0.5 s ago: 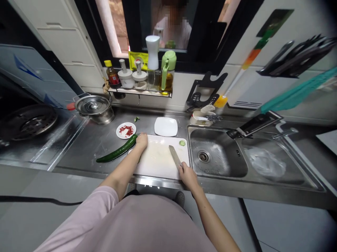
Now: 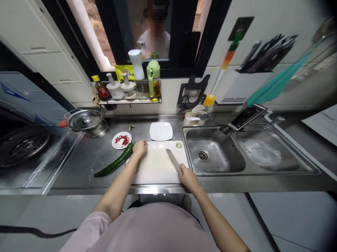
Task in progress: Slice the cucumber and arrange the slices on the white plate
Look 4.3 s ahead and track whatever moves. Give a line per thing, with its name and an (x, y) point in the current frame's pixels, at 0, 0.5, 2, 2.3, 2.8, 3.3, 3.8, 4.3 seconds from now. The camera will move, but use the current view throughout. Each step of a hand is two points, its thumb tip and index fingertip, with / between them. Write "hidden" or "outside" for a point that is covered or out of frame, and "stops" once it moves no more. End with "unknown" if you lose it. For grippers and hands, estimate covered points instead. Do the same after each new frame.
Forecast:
kitchen knife: (174, 161) (172, 164) (166, 167) (166, 166) (166, 167) (166, 168) (174, 169) (177, 167)
left hand: (145, 145)/(146, 144) (155, 156)/(156, 154) (155, 157)/(155, 154) (155, 157)/(155, 154) (155, 157)/(154, 154) (155, 157)/(155, 154) (156, 158)/(156, 156) (156, 158)/(158, 157)
right hand: (179, 168)/(180, 169) (177, 171)/(178, 171) (175, 176)/(172, 174) (175, 176)/(171, 173) (176, 177)/(172, 174) (176, 178)/(172, 175) (179, 176)/(179, 177) (181, 174)/(181, 175)

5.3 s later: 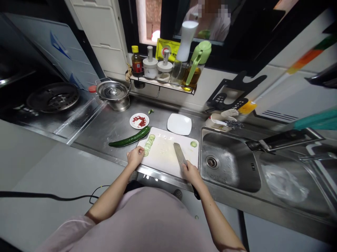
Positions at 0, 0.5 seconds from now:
kitchen knife: (181, 157) (189, 155)
right hand: (184, 164)/(184, 164) (190, 161)/(191, 162)

